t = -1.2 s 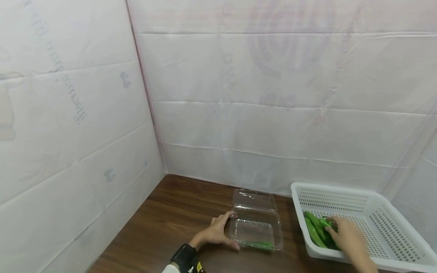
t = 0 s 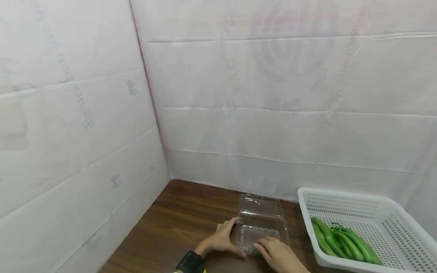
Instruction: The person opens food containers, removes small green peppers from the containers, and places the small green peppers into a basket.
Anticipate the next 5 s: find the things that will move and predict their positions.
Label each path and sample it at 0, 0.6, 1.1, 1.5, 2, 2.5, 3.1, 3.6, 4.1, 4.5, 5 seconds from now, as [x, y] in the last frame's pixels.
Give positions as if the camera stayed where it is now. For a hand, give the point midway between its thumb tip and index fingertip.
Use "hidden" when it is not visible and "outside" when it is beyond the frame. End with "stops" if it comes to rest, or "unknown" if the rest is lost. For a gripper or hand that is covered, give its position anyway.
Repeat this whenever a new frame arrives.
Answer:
small thin green pepper: hidden [259, 246] [261, 246] [268, 226] [285, 216] [298, 213] [316, 213] [320, 214] [325, 212] [331, 211] [342, 206]
right hand: [250, 249] [247, 248] [251, 249] [258, 228] [277, 216] [289, 211] [307, 210] [311, 211] [314, 209] [321, 206] [335, 206]

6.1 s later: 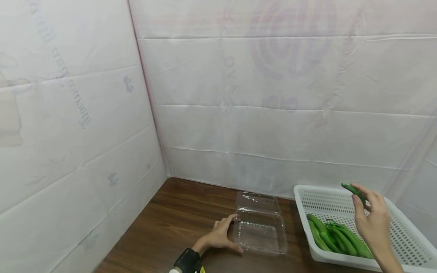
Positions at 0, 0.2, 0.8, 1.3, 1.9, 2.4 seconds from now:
small thin green pepper: [358, 193] [358, 193] [353, 199] [349, 211] [339, 232] [347, 232]
right hand: [351, 191] [354, 193] [349, 198] [344, 212] [328, 238] [332, 227]

